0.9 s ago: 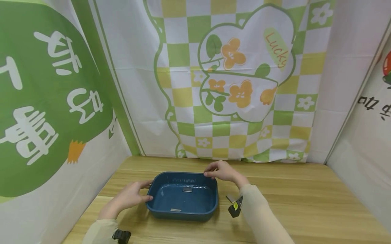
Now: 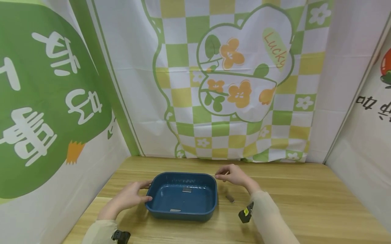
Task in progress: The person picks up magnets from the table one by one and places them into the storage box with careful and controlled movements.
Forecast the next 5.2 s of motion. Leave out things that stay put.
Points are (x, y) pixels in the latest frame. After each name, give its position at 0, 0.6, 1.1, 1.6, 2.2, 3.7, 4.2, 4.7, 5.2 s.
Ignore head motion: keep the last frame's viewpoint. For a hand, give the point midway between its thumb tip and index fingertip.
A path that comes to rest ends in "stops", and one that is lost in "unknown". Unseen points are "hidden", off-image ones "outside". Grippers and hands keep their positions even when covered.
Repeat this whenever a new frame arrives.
right hand: (210, 175) (215, 179) (218, 184) (221, 188) (224, 194) stops

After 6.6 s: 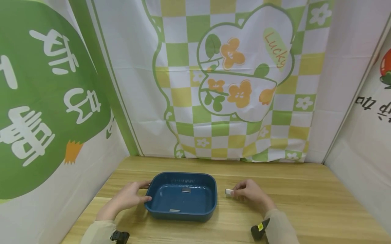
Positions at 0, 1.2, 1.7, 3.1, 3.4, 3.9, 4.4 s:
small silver rectangular magnet: (230, 192) (229, 183) (225, 181) (212, 177) (208, 177) (202, 178) (197, 179)
right hand: (226, 192) (226, 183) (221, 181) (209, 176) (205, 175) (199, 176) (195, 178)

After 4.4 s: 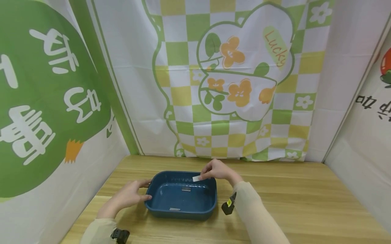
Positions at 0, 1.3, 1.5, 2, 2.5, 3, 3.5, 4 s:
small silver rectangular magnet: (197, 178) (187, 179) (186, 180) (183, 181) (182, 190) (176, 208) stops
right hand: (195, 177) (185, 177) (184, 177) (181, 178) (182, 184) (188, 180) (194, 176) (204, 174)

